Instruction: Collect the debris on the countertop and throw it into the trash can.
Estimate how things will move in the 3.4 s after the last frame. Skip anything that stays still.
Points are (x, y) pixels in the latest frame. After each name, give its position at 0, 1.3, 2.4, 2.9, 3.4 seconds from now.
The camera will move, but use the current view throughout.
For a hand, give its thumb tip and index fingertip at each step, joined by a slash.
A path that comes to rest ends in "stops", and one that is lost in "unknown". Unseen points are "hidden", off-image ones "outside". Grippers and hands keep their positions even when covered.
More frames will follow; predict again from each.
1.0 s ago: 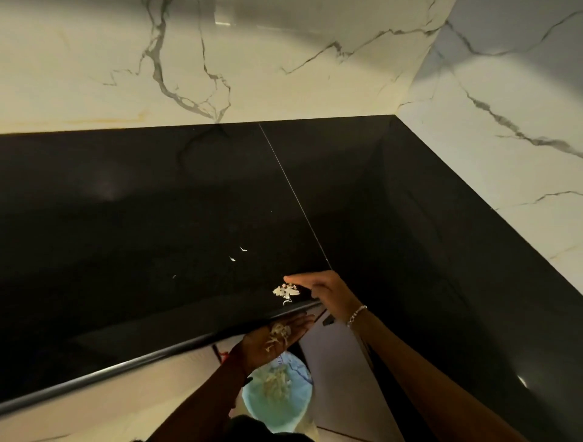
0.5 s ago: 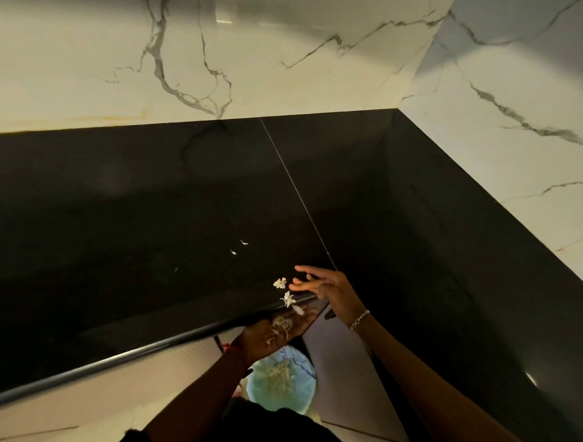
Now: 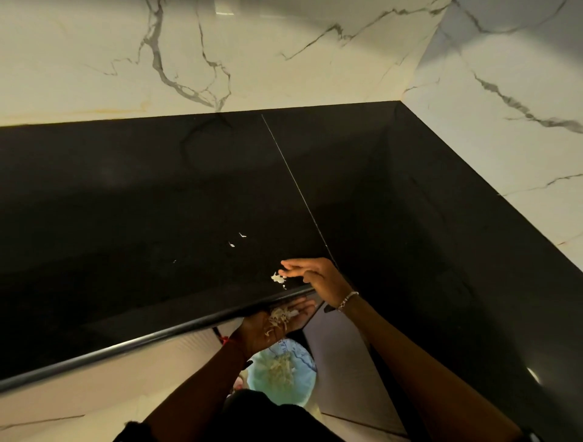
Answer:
white peel scraps: (281, 317) (275, 320) hidden (278, 349) hidden
left hand: (295, 302)/(308, 302) (282, 305)/(282, 303) unknown
right hand: (304, 276)/(286, 265) (275, 317)/(261, 288) (269, 350)/(247, 309) (288, 342)/(284, 313) (276, 357)/(269, 345)

